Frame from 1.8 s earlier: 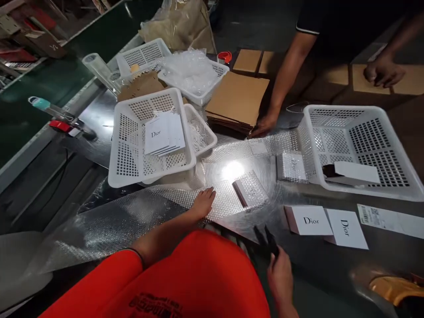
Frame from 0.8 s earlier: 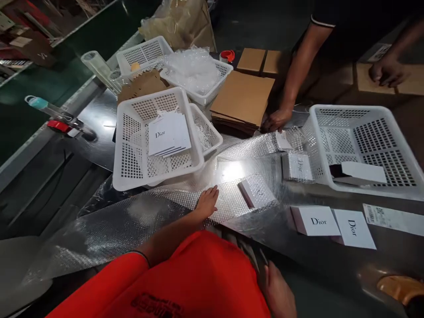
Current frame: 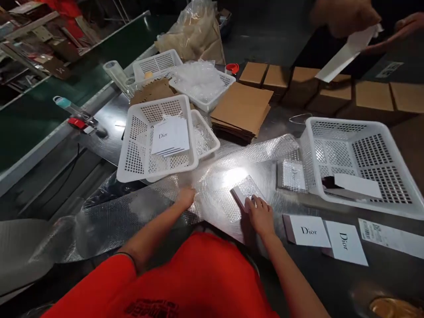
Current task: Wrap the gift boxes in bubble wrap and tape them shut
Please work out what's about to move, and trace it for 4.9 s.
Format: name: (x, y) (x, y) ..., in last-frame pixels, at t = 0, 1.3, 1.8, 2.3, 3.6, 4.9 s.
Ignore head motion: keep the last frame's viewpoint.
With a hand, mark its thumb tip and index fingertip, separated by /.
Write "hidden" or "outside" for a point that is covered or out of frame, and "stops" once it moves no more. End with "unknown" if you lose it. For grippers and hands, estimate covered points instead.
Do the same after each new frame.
long bubble wrap strip: (149, 208) (176, 206) stops
left hand: (191, 194)/(194, 195) (227, 196)/(227, 199) (243, 198)/(241, 197) (243, 207)/(246, 203) (234, 212)/(244, 205) (241, 198)/(241, 197)
right hand: (253, 207)/(246, 199) (248, 206)/(244, 202) (245, 205)/(242, 202) (254, 195)/(250, 190) unknown

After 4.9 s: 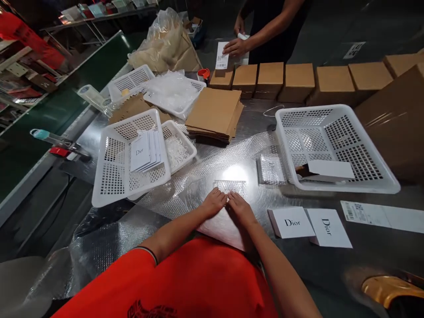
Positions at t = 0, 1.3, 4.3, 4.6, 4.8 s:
bubble-wrapped gift box: (229, 191) (230, 192) (230, 177) (230, 180) (231, 184)
yellow tape dispenser: (394, 296) hidden (230, 200) (232, 206) (233, 210)
left hand: (225, 199)/(225, 198) (228, 200)/(230, 200) (223, 190)/(230, 167) (225, 195)/(231, 171) (225, 200)/(231, 175)

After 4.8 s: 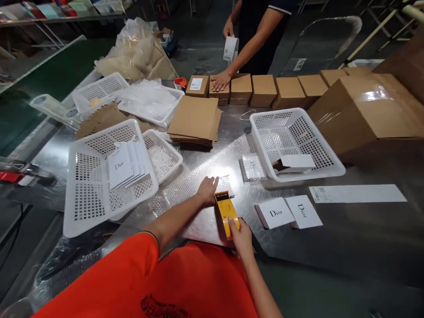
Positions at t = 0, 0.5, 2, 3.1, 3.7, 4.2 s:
bubble-wrapped gift box: (220, 186) (222, 188) (226, 239) (240, 261) (257, 163) (260, 163)
yellow tape dispenser: (227, 212) (227, 217) (234, 272) (282, 274) (371, 264) (375, 253)
long bubble wrap strip: (162, 203) (162, 203) (162, 203) (162, 203) (162, 203) (183, 200)
left hand: (216, 203)/(219, 178) (213, 203)/(218, 177) (220, 248)/(225, 227) (233, 279)/(238, 231) (261, 173)/(240, 158) (216, 193)/(217, 188)
right hand: (230, 216)/(230, 226) (231, 218)/(230, 227) (235, 272)/(234, 287) (246, 262)/(263, 268) (338, 257)/(345, 261) (282, 222)/(290, 213)

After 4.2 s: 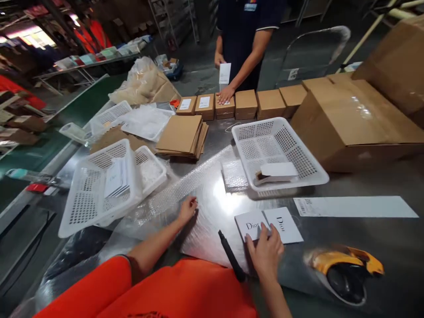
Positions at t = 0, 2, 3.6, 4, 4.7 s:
long bubble wrap strip: (159, 208) (138, 247) (163, 235) stops
left hand: (195, 202)/(197, 197) (167, 234)/(170, 217) (171, 249)/(177, 229) stops

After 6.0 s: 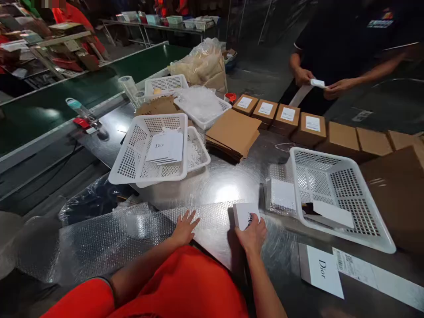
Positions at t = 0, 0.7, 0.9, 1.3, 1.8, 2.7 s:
white Dior gift box: (246, 217) (237, 212) (234, 211) (234, 212) (234, 212) (297, 269)
long bubble wrap strip: (142, 228) (145, 234) (146, 232) (147, 227) (160, 226) (159, 222)
left hand: (190, 235)/(199, 219) (193, 238)/(200, 219) (192, 238)/(200, 219) (188, 234)/(197, 219) (205, 230)/(207, 217) (198, 213)/(201, 201)
right hand: (239, 226)/(253, 214) (229, 220)/(241, 208) (227, 221)/(239, 208) (255, 223)/(260, 221) (238, 222)/(248, 217) (262, 249)/(271, 243)

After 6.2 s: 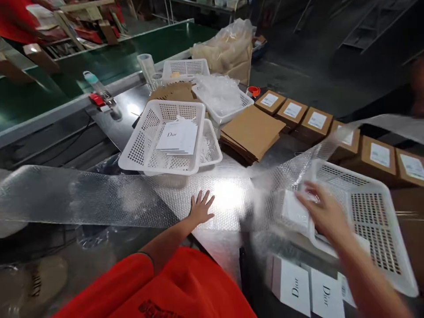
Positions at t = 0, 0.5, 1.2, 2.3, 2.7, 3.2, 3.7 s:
black utility knife: (244, 268) (244, 267) (224, 210) (182, 195) (184, 194) (225, 191) (259, 191)
long bubble wrap strip: (176, 201) (187, 201) (166, 203) (150, 200) (161, 202) (174, 206) (181, 206)
left hand: (212, 216)/(213, 197) (186, 208)/(186, 193) (169, 203)/(170, 193) (174, 205)/(173, 184) (180, 206)/(178, 185) (179, 207)/(178, 187) (177, 207)/(177, 189)

